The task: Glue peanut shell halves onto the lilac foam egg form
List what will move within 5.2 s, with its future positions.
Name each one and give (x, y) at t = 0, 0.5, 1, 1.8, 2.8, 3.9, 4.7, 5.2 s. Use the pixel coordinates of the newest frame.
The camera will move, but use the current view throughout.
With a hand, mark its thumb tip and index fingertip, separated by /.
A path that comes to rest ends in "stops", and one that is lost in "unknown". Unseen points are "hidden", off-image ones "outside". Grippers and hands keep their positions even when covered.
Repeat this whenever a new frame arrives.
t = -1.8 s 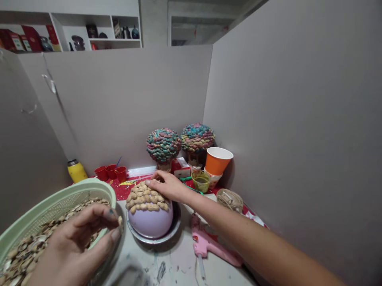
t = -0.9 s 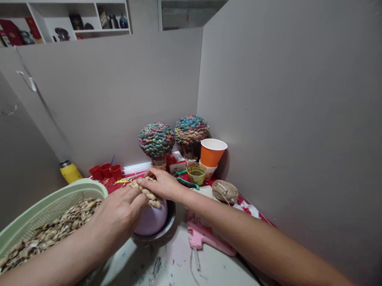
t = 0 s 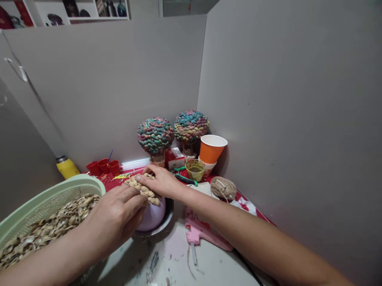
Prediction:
lilac foam egg partly covered with shells: (146, 204) (143, 205) (142, 207) (139, 212) (139, 210) stops
left hand: (142, 205)/(149, 207) (133, 180)/(133, 173) (140, 182)/(142, 174) (141, 185)/(145, 177) (139, 198)/(142, 176) stops
right hand: (136, 178)/(143, 178) (137, 177)/(143, 178) (147, 190)/(143, 192) (141, 204)/(141, 208) (145, 202)/(143, 206) (155, 204)/(148, 206) (156, 201)/(154, 207) (163, 205)/(155, 195)

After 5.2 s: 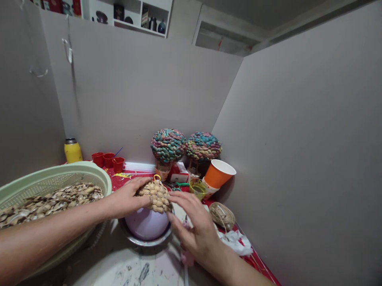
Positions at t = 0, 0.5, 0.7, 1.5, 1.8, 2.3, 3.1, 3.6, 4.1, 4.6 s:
pink hot glue gun: (187, 257) (187, 257) (187, 257) (187, 257) (187, 257) (187, 257) (187, 257) (187, 257) (187, 257) (199, 243)
left hand: (149, 200)/(153, 179) (152, 196)/(152, 179) (152, 199)/(153, 180) (150, 199)/(153, 179) (149, 200)/(152, 179) (150, 199)/(152, 179) (149, 200)/(153, 180) (154, 199)/(153, 179) (157, 197)/(152, 177) (157, 197)/(151, 177)
right hand: (172, 213)/(167, 202) (161, 227)/(155, 202) (161, 228)/(155, 203) (166, 227)/(158, 209) (177, 225)/(167, 214) (193, 226)/(191, 206) (173, 223)/(169, 204) (177, 226)/(172, 209) (197, 242)/(197, 233) (206, 255)/(203, 244)

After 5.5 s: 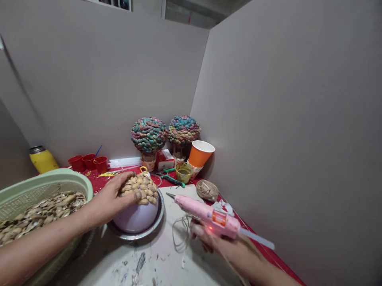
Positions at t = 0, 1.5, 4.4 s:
pink hot glue gun: (209, 217) (179, 217) (211, 240)
left hand: (139, 192)/(133, 173) (140, 192)/(135, 174) (185, 250)/(172, 237)
right hand: (192, 225)/(197, 238) (169, 227)/(177, 235) (185, 232)/(196, 245)

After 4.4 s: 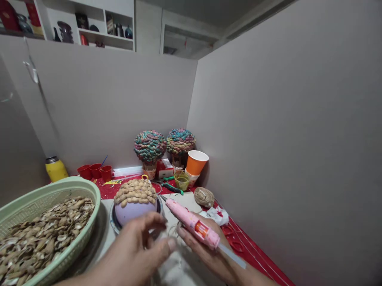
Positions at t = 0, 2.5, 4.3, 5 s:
pink hot glue gun: (192, 224) outside outside (200, 260)
left hand: (176, 235)/(168, 230) (211, 177)/(220, 175) (174, 278)/(172, 285) (174, 281)/(169, 270)
right hand: (179, 228)/(189, 239) outside outside (176, 267)/(185, 284)

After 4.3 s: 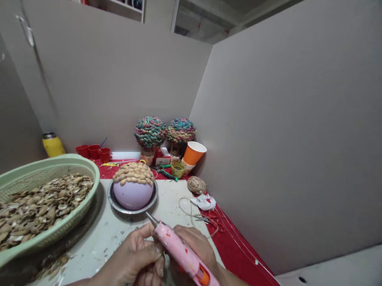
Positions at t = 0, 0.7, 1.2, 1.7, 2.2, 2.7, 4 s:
pink hot glue gun: (184, 255) (190, 232) (182, 236) (190, 232) (183, 238) (183, 238) (178, 173)
left hand: (167, 243)/(164, 249) (168, 245)/(163, 238) (164, 245)/(160, 252) (158, 228)/(159, 265) (164, 252)/(167, 263) (162, 247)/(160, 269) (105, 186)/(106, 169)
right hand: (167, 256)/(173, 258) (169, 235)/(174, 250) (163, 243)/(169, 250) (171, 236)/(172, 251) (164, 242)/(170, 247) (163, 241)/(173, 249) (171, 168)/(166, 167)

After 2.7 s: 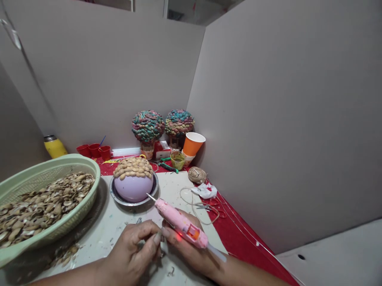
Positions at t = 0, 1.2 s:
pink hot glue gun: (180, 223) (175, 164)
left hand: (160, 233)/(160, 252) (102, 181)/(104, 165)
right hand: (162, 228)/(172, 234) (167, 159)/(164, 159)

